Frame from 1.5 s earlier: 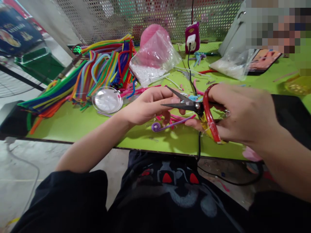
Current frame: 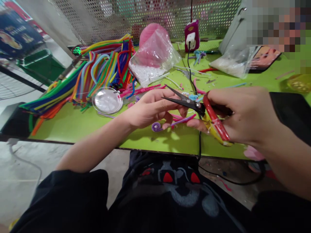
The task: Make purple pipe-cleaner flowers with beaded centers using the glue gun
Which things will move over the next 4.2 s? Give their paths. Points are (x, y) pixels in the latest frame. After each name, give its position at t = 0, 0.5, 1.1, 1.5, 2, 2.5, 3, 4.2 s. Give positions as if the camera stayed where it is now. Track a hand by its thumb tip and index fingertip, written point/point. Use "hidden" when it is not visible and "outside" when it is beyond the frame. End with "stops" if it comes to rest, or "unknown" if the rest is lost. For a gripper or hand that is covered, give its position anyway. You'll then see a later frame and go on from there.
scissors with red and yellow handles: (202, 109) (203, 109) (212, 86) (187, 94) stops
small ring of white beads: hidden hidden (177, 87) (170, 89) (161, 91) (157, 95) (163, 98) (163, 97)
smartphone with lit screen: (267, 53) (267, 53) (267, 53) (267, 53) (277, 45) (271, 54) stops
left hand: (187, 100)/(184, 111) (187, 102)/(184, 110) (184, 92)/(177, 99) (175, 94)/(165, 94) (168, 94)/(157, 94) (158, 96)/(157, 96) (166, 99)/(166, 97) (168, 100)/(164, 95)
right hand: (188, 120)/(215, 114) (191, 117)/(216, 113) (198, 93)/(222, 98) (220, 70)/(226, 71) (260, 62)/(277, 52) (274, 68)/(291, 65) (260, 69)/(272, 63) (241, 87)/(249, 88)

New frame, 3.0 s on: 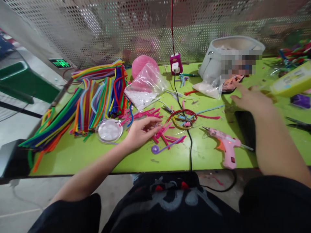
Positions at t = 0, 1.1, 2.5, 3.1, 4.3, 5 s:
scissors with red and yellow handles: (177, 116) (177, 116) (178, 120) (174, 129) (173, 133) (172, 132)
small ring of white beads: (159, 125) (159, 125) (152, 118) (157, 124) (160, 126) (160, 126)
left hand: (162, 127)/(161, 122) (163, 129)/(159, 122) (158, 123)/(150, 122) (163, 128)/(155, 128) (163, 130)/(157, 131) (162, 128)/(158, 129)
right hand: (229, 93)/(236, 87) (217, 107)/(223, 106) (179, 128)/(188, 125) (176, 135)/(186, 132) (174, 139)/(186, 141) (173, 139)/(186, 142)

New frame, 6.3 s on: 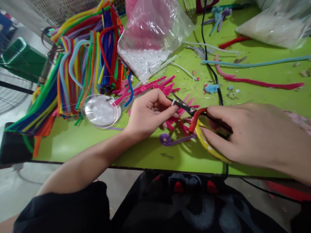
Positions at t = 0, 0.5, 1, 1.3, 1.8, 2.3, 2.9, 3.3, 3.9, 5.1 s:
scissors with red and yellow handles: (195, 114) (194, 114) (194, 115) (193, 115) (193, 113) (206, 97) (207, 118) (204, 124) stops
small ring of white beads: (173, 103) (174, 103) (174, 104) (174, 104) (174, 102) (172, 96) (173, 105) (179, 108) stops
left hand: (183, 110)/(168, 109) (184, 109)/(167, 109) (181, 109)/(168, 110) (185, 110)/(168, 110) (188, 106)/(167, 109) (189, 101)/(166, 104) (186, 106)/(174, 108) (185, 112)/(173, 107) (177, 113)/(176, 108) (180, 113)/(179, 107)
right hand: (196, 127)/(219, 128) (196, 128)/(217, 128) (199, 126)/(219, 130) (198, 127)/(218, 130) (197, 124)/(217, 129) (205, 109)/(215, 116) (213, 128)/(226, 122) (212, 137)/(223, 128) (215, 139)/(224, 131) (214, 138)/(225, 131)

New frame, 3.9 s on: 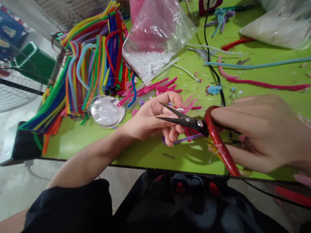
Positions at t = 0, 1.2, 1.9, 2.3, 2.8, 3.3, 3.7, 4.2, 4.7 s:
scissors with red and yellow handles: (204, 126) (205, 125) (205, 114) (202, 117) (201, 118) (201, 117) (201, 117) (215, 92) (216, 77)
small ring of white beads: (180, 110) (181, 109) (175, 115) (174, 118) (177, 117) (176, 115) (175, 113) (178, 109) (182, 108)
left hand: (179, 114)/(178, 109) (181, 114)/(181, 108) (174, 110)/(173, 113) (179, 110)/(173, 117) (178, 109)/(173, 113) (177, 104)/(170, 109) (183, 108)/(169, 108) (185, 107)/(170, 110) (187, 108)/(174, 109)
right hand: (216, 139)/(225, 132) (215, 139)/(227, 132) (205, 129)/(227, 117) (205, 130)/(230, 122) (208, 132)/(233, 125) (208, 129)/(236, 127) (206, 133)/(237, 131) (219, 108)/(250, 112) (218, 93)/(241, 84)

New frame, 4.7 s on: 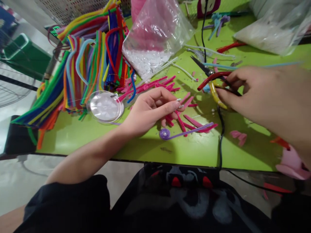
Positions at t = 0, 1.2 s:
scissors with red and yellow handles: (212, 76) (213, 87)
small ring of white beads: (180, 104) (185, 109)
left hand: (184, 104)/(173, 105) (185, 111)/(182, 110)
right hand: (213, 92)/(234, 85) (195, 108)/(187, 110)

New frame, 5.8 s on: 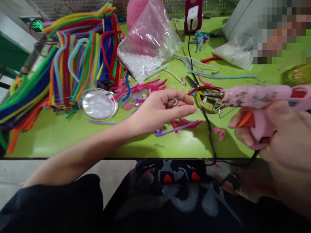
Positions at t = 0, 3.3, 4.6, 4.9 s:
small ring of white beads: (175, 102) (167, 102) (174, 107) (174, 105)
pink hot glue gun: (262, 104) (216, 81) (200, 93) (201, 92)
left hand: (195, 109)/(192, 108) (172, 104)/(164, 104) (181, 114)/(171, 110) (181, 110)/(171, 105)
right hand: (263, 101)/(242, 112) (191, 95)/(196, 102) (177, 104)/(176, 104) (176, 103)/(176, 102)

